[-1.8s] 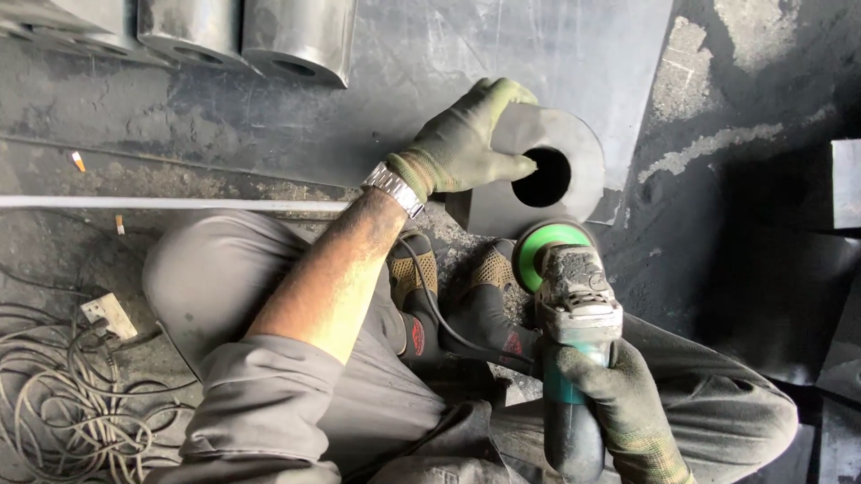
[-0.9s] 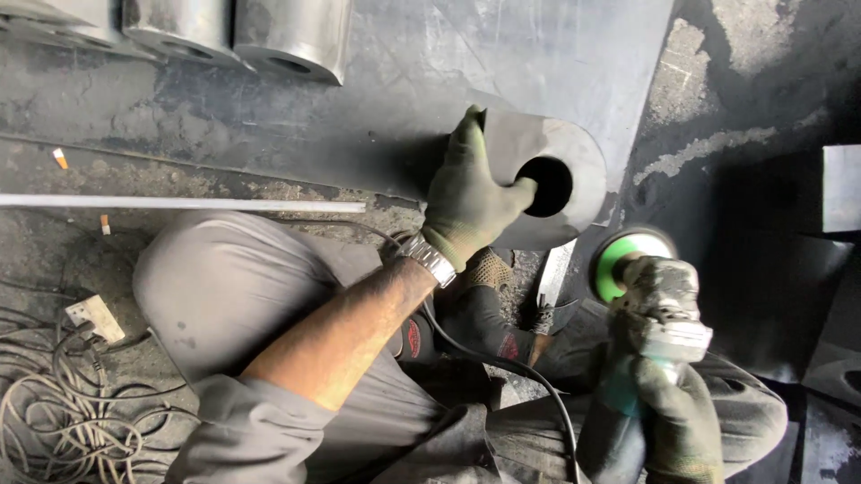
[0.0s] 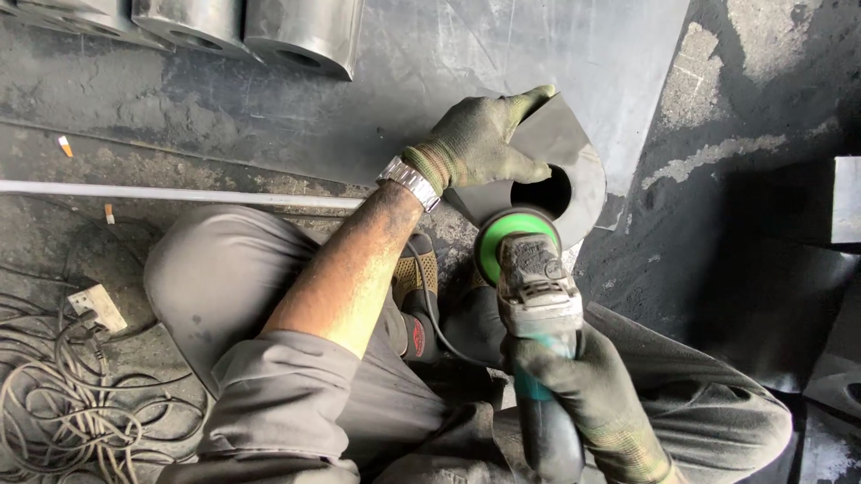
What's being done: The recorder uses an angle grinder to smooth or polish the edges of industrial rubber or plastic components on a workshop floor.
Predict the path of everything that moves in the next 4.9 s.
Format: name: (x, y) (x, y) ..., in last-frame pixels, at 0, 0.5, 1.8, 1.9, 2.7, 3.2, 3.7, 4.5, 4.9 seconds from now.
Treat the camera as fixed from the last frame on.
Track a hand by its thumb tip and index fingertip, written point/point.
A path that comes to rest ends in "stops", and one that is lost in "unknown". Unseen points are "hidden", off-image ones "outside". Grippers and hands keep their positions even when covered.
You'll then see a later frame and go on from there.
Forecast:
angle grinder with green disc: (541, 336) (578, 342) (605, 332) (566, 350) (616, 325) (594, 342) (597, 344) (607, 354) (540, 316)
left hand: (540, 180)/(542, 81) (545, 149)/(549, 90) (543, 127)/(550, 94) (541, 126)/(552, 93) (543, 120)/(545, 90) (535, 119)/(541, 88) (541, 115)/(543, 87) (538, 117)/(544, 88) (525, 110)/(545, 90)
right hand: (534, 363)/(531, 333) (578, 368)/(569, 340) (604, 357)/(590, 332) (560, 378)/(551, 347) (611, 334)/(593, 326) (583, 360)/(576, 349) (588, 366)/(579, 344) (603, 370)/(592, 343) (530, 347)/(524, 314)

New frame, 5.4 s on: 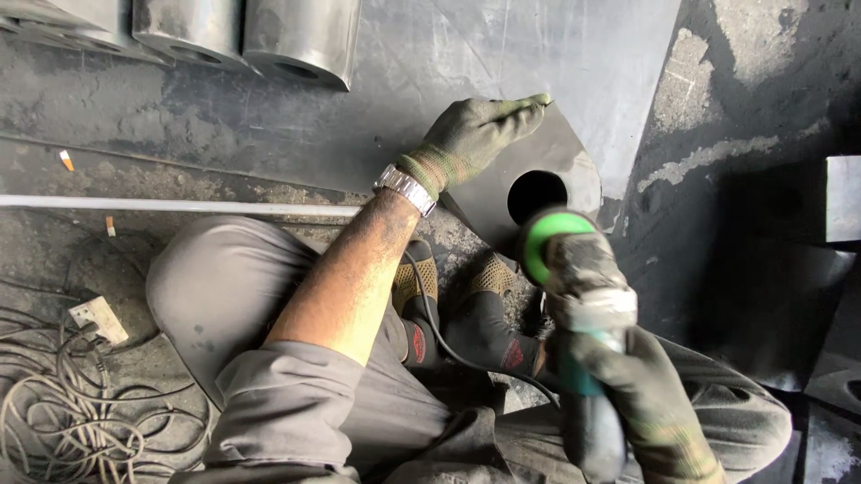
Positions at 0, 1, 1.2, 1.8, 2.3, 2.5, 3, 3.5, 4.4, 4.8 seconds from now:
angle grinder with green disc: (589, 333) (569, 375) (544, 372) (545, 364) (564, 362) (595, 340) (573, 348) (565, 338) (550, 359) (643, 332)
dark D-shaped rubber block with bore: (526, 184) (502, 187) (511, 194) (518, 192) (516, 190) (516, 190) (518, 190) (519, 188) (519, 190) (508, 192)
left hand: (516, 115)/(542, 103) (504, 169)/(565, 141) (519, 180)/(562, 164) (553, 115)/(521, 136) (552, 114)/(517, 136) (548, 115)/(512, 139) (548, 120)/(512, 139) (546, 119)/(508, 139) (547, 121)/(508, 143) (534, 108)/(512, 119)
right hand: (592, 357)/(579, 328) (568, 405)/(564, 370) (528, 393)/(526, 360) (532, 383)/(528, 349) (553, 379)/(550, 346) (592, 361)/(582, 335) (569, 372)/(559, 341) (555, 358)/(546, 332) (541, 379)/(533, 347) (652, 348)/(631, 320)

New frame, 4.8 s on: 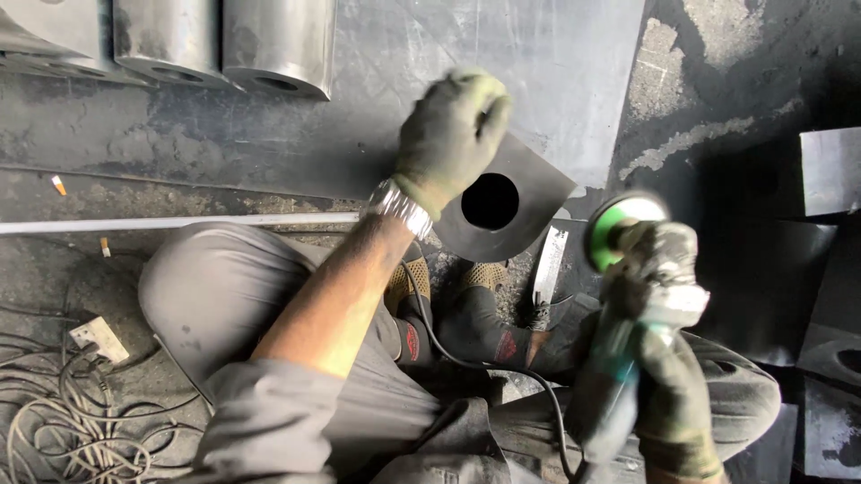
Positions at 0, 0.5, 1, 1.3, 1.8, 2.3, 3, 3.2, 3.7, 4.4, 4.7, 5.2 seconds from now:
angle grinder with green disc: (640, 325) (570, 336) (571, 318) (566, 311) (574, 323) (568, 344) (530, 372) (574, 336) (577, 327) (556, 347) (583, 309) (546, 345)
left hand: (516, 110)/(496, 121) (559, 429)/(520, 428) (562, 416)/(537, 412) (560, 405)/(545, 403) (568, 424)/(547, 420) (564, 447)/(543, 443) (565, 454)/(547, 443) (568, 447)/(549, 439) (572, 441)/(555, 434) (562, 458)/(535, 442) (575, 418)/(534, 414) (548, 446)/(531, 425)
right hand: (648, 342)/(628, 314) (575, 346)/(557, 328) (575, 326)/(559, 317) (569, 318)/(551, 312) (583, 331)/(563, 318) (571, 356)/(556, 336) (532, 394)/(525, 361) (572, 355)/(560, 334) (571, 345)/(555, 326) (556, 362)/(542, 345) (586, 318)/(560, 308) (544, 362)/(531, 340)

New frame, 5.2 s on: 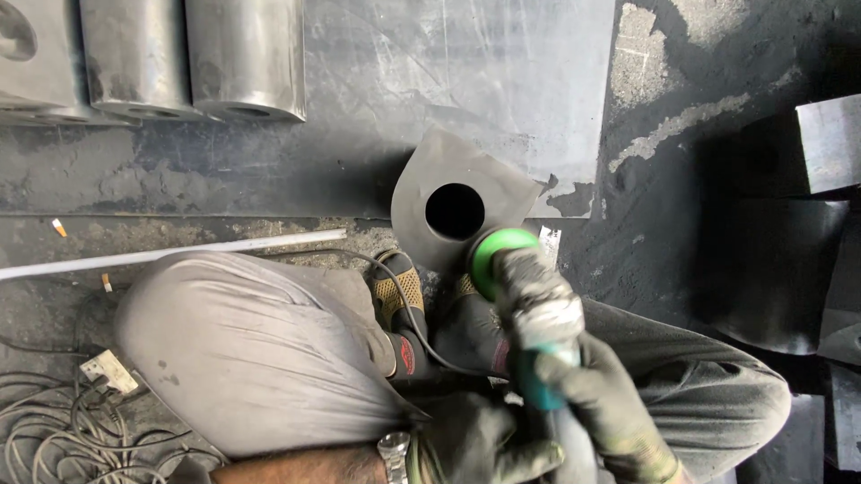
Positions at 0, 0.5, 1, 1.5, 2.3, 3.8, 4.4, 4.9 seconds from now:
angle grinder with green disc: (545, 350) (528, 355) (540, 348) (677, 376) (633, 395) (458, 236) (401, 204) (453, 222)
dark D-shaped rubber block with bore: (460, 200) (460, 200) (460, 200) (482, 203) (421, 198) (496, 192) stops
left hand: (551, 453)/(535, 432) (551, 469)/(542, 429) (562, 453)/(535, 435) (515, 280)/(478, 226) (368, 196)/(353, 164) (433, 251)/(434, 239) (397, 247)/(391, 220) (447, 247)/(445, 249)
right hand: (543, 367)/(532, 345) (518, 371)/(508, 348) (537, 357)/(525, 339) (705, 392)/(654, 349) (653, 403)/(609, 375) (442, 239)/(444, 227) (380, 190)/(386, 189) (442, 216)/(438, 218)

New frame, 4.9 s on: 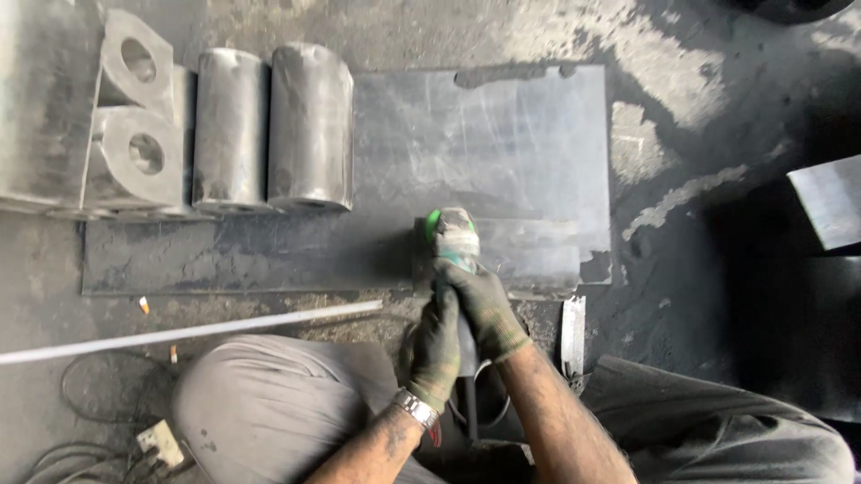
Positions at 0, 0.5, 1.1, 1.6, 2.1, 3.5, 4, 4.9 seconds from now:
angle grinder with green disc: (457, 276) (593, 283) (509, 285) (463, 264) (579, 260) (702, 338) (696, 345) (670, 349)
dark D-shaped rubber block with bore: (500, 255) (500, 255) (489, 238) (487, 238) (478, 239) (486, 228) (466, 228) (388, 222)
left hand: (452, 298)/(455, 302) (577, 305)/(567, 303) (433, 252)/(406, 245) (424, 265)/(407, 245) (431, 252)/(405, 248) (562, 262)/(558, 252) (524, 294)/(506, 269) (459, 233)/(414, 229)
right hand: (443, 269)/(443, 272) (588, 268)/(576, 267) (494, 278)/(493, 273) (448, 257)/(449, 251) (575, 243)/(563, 249) (722, 332)/(691, 319) (716, 335)/(685, 321) (685, 337)/(658, 328)

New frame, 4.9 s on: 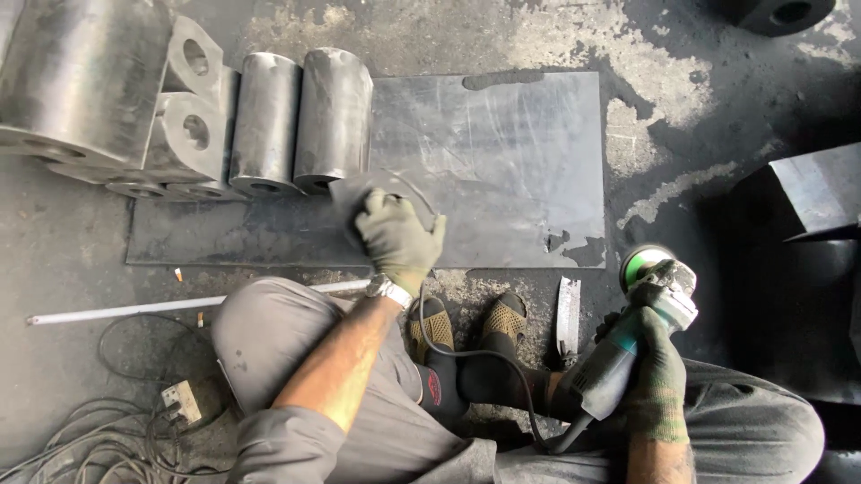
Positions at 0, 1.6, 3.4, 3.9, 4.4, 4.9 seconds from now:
angle grinder with green disc: (635, 329) (637, 306) (549, 334) (550, 332) (566, 333) (578, 336)
dark D-shaped rubber block with bore: (381, 215) (496, 214) (506, 219) stops
left hand: (441, 221)/(401, 217) (486, 256)/(488, 228) unknown
right hand: (646, 315)/(626, 313) (660, 311)/(628, 285) (540, 338)/(539, 335) (541, 337)/(538, 332) (570, 341)/(566, 336) (588, 335)/(580, 332)

